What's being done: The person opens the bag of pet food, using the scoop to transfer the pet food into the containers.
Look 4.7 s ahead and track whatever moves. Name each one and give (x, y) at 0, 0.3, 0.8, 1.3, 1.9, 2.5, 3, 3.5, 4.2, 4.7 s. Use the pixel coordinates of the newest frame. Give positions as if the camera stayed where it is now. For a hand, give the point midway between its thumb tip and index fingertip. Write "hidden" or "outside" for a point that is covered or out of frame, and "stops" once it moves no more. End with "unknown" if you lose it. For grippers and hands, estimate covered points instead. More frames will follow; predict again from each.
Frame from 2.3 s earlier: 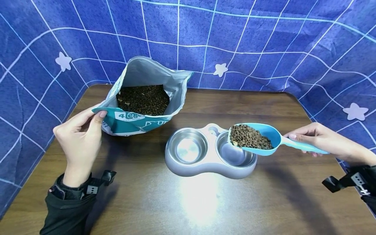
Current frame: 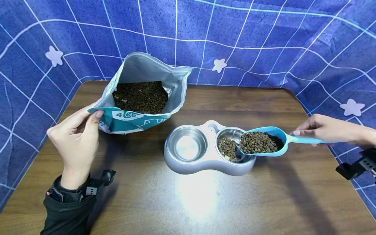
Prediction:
light blue plastic scoop: (274, 142) (274, 141) (275, 141) (275, 139) (273, 137) (272, 136) (276, 136) (276, 134) (269, 131) (267, 132)
right hand: (290, 137) (291, 137) (290, 135) (290, 132) (288, 131) (287, 129) (291, 129) (290, 126) (281, 123) (280, 125)

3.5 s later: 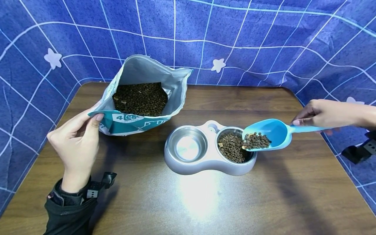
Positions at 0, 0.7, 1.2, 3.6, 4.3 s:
light blue plastic scoop: (276, 134) (269, 130) (267, 132) hidden (175, 90)
right hand: (289, 125) (281, 123) (279, 125) unknown

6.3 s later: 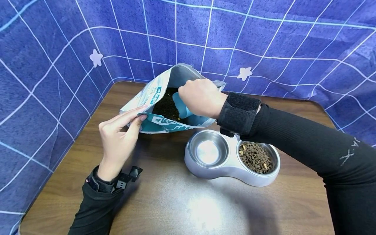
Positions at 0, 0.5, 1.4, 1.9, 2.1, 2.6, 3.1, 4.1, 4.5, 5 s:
light blue plastic scoop: (182, 105) (179, 109) (173, 112) (172, 112) (169, 111) (168, 110) (169, 107) (172, 103) (174, 104) (183, 101)
right hand: (187, 98) (181, 107) (181, 112) (176, 112) (172, 112) (169, 109) (172, 106) (176, 102) (181, 103) (193, 101)

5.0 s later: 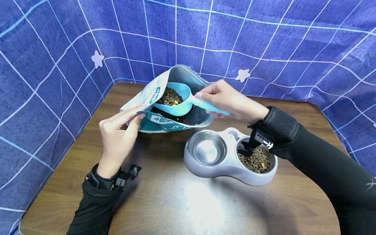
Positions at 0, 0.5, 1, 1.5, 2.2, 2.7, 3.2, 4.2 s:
light blue plastic scoop: (182, 101) (190, 98) (194, 99) (198, 98) (204, 96) (220, 90) (244, 88) (271, 108)
right hand: (192, 101) (203, 100) (211, 100) (216, 98) (224, 93) (243, 88) (269, 86) (294, 106)

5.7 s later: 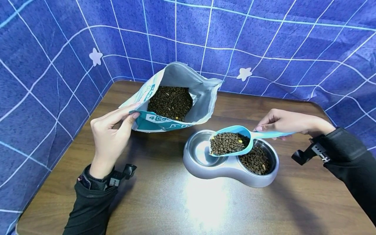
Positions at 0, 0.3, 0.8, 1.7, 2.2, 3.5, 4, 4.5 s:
light blue plastic scoop: (240, 140) (238, 140) (237, 140) (243, 136) (245, 134) (240, 129) stops
right hand: (253, 133) (250, 133) (249, 132) (254, 127) (255, 125) (251, 121) (255, 121) (256, 120)

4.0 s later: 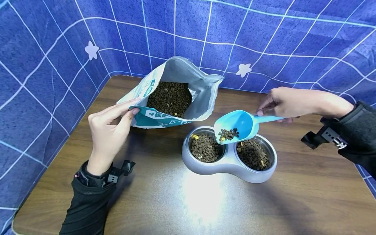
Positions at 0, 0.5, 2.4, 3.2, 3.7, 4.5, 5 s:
light blue plastic scoop: (243, 125) (242, 125) (243, 82) (212, 88) (202, 91) (191, 98) (185, 100)
right hand: (255, 118) (256, 117) (279, 67) (229, 77) (222, 84) (202, 90) (194, 90)

